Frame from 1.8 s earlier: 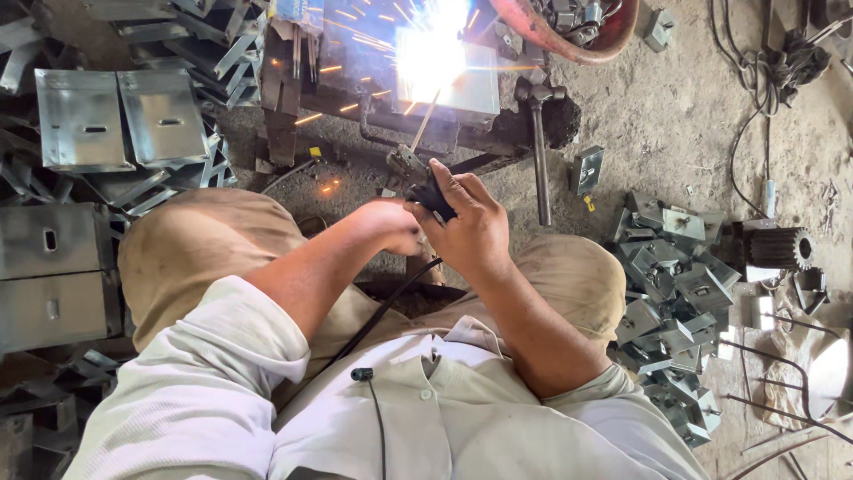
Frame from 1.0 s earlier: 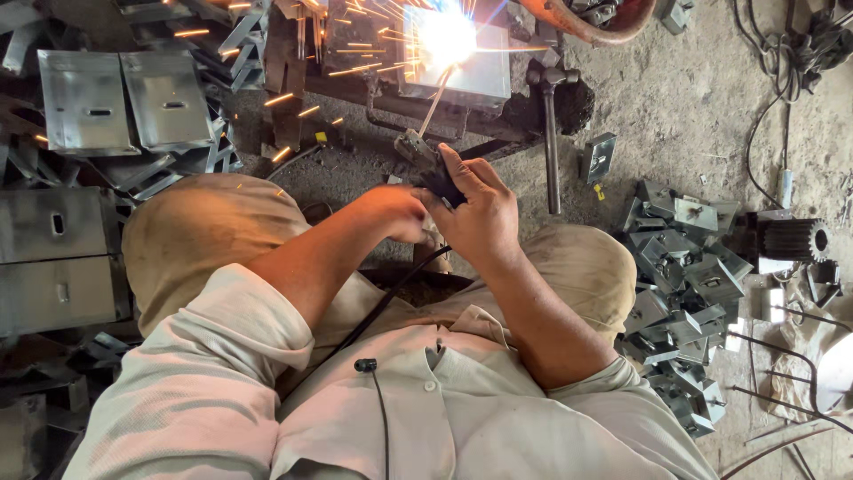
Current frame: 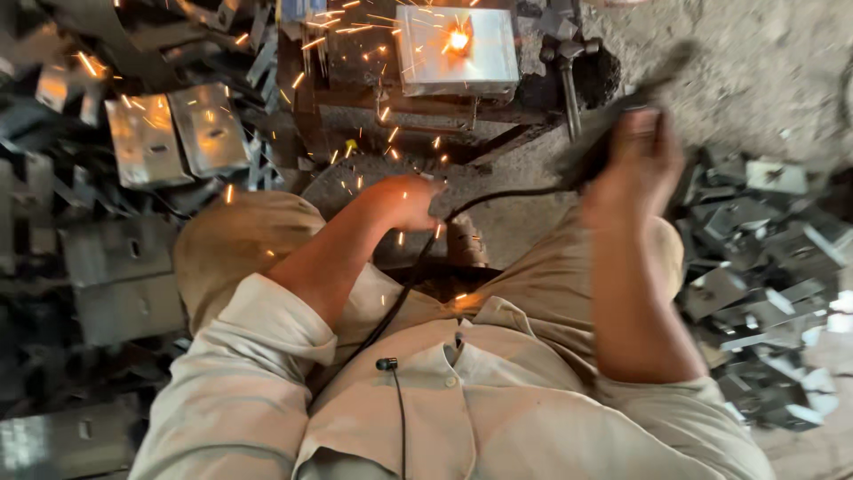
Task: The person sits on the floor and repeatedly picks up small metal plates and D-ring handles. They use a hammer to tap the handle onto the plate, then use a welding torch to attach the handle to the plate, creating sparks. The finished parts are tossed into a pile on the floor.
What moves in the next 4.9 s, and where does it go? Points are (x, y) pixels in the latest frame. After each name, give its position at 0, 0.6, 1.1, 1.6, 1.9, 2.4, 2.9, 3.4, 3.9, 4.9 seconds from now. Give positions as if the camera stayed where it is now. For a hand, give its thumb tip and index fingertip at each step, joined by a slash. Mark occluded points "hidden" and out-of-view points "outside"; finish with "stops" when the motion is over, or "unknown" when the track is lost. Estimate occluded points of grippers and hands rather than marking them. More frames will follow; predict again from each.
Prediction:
welding electrode holder with cable: (620, 123) (675, 286) (678, 271) (706, 264) hidden hidden hidden hidden hidden hidden
bent galvanized metal plate: (457, 51) (441, 44) (447, 55) outside outside hidden hidden hidden hidden hidden
bent galvanized metal plate: hidden hidden hidden hidden hidden hidden outside (83, 377) (434, 79) (442, 74)
left hand: (441, 230)/(445, 183) (381, 93)/outside (403, 122)/(442, 53) (652, 256)/(695, 214) (372, 186)/(381, 145) (35, 409)/outside (110, 473)/outside (21, 451)/(24, 441) (439, 122)/(429, 123) (517, 82)/(504, 48)
right hand: (646, 114)/(633, 106) (646, 285)/(628, 285) (616, 267)/(603, 287) (635, 270)/(625, 287) (684, 234)/(672, 251) (491, 112)/(498, 107) (401, 161)/(399, 129) (437, 156)/(437, 120) (487, 113)/(498, 77) (478, 119)/(485, 88)

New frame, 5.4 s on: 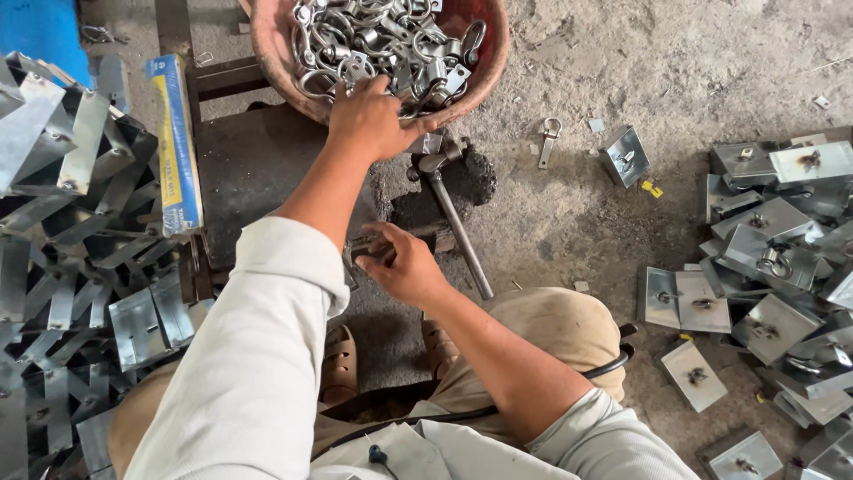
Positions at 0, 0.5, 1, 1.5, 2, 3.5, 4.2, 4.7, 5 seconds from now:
welding electrode holder with cable: hidden hidden hidden hidden hidden hidden hidden (600, 216) (423, 259)
bent galvanized metal plate: (357, 251) (286, 262) (286, 262) (286, 262) (286, 262) (267, 229) (270, 220) stops
metal D-ring handle: hidden (327, 145) (270, 240) (272, 232) (273, 221) (265, 220) (265, 206) stops
ball-peen hammer with steel handle: (448, 208) (448, 208) (448, 208) (418, 209) (578, 292) (415, 209) (414, 221) stops
left hand: (435, 127)/(395, 106) (324, 142)/(331, 150) (253, 222)/(269, 226) (257, 209)/(259, 203) (261, 200)/(261, 195) (267, 223)/(258, 208) (268, 201)/(258, 198) (266, 196)/(259, 190) (260, 198)/(255, 194)
right hand: (360, 264)/(367, 228) (375, 232)/(405, 183) (382, 248)/(392, 219) (403, 246)/(411, 237) (360, 282)/(369, 255) (448, 244)/(468, 213) (614, 331)/(594, 328) (636, 203)/(604, 191) (398, 267)/(423, 241)

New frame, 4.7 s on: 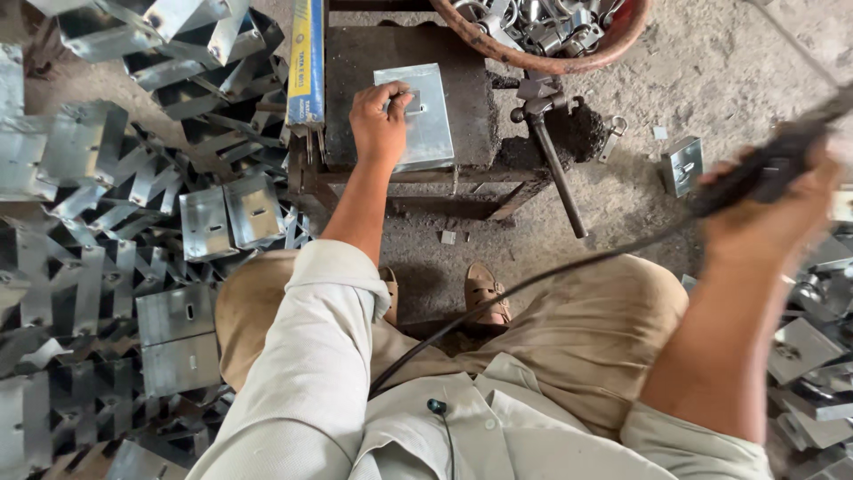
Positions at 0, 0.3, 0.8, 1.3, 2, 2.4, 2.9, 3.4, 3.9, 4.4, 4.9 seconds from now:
welding electrode holder with cable: (770, 163) (559, 183) (525, 187) (524, 188) (519, 182) (518, 180) (520, 178) stops
left hand: (408, 97)/(404, 89) (403, 97)/(400, 92) (402, 97)/(400, 91) (395, 90)/(394, 86) stops
right hand: (815, 155)/(773, 143) (536, 184)/(563, 166) (492, 200)/(526, 171) (492, 200)/(525, 173) (486, 196)/(516, 171) (488, 195)/(515, 179) (489, 194)/(516, 177) (487, 195)/(515, 178) (500, 189)/(523, 166) stops

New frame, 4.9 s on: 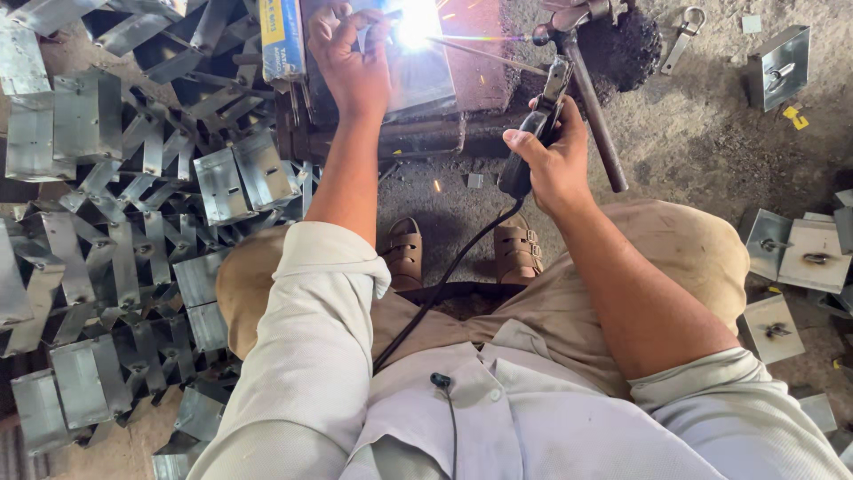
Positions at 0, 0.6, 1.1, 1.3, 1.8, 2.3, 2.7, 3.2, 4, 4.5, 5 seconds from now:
welding electrode holder with cable: (540, 120) (551, 116) (616, 101) (589, 103) (607, 101) (606, 110) (606, 108) (572, 90) (557, 99) (552, 108) (552, 106)
bent galvanized metal plate: (409, 51) (406, 51) (394, 55) (390, 44) (378, 31) (391, 67) (412, 70) (418, 66) (416, 62) (418, 70) (414, 58)
metal D-ring handle: (392, 31) (391, 30) (388, 39) (385, 30) (342, 20) (388, 99) (408, 56) (416, 59) hidden hidden hidden
left hand: (385, 28)/(380, 21) (381, 21)/(373, 16) (358, 28)/(344, 20) (414, 83)/(344, 57) (390, 84)/(342, 67) (339, 141)/(417, 122) (376, 131)/(346, 40) (374, 140)/(348, 34) (374, 137)/(348, 35) (373, 138)/(349, 37) (368, 133)/(344, 35)
right hand: (511, 135)/(534, 108) (527, 123)/(551, 91) (663, 72)/(618, 65) (617, 63)/(596, 68) (625, 69)/(609, 73) (619, 79)/(610, 79) (588, 102)/(604, 88) (540, 127)/(561, 91) (527, 131)/(543, 106) stops

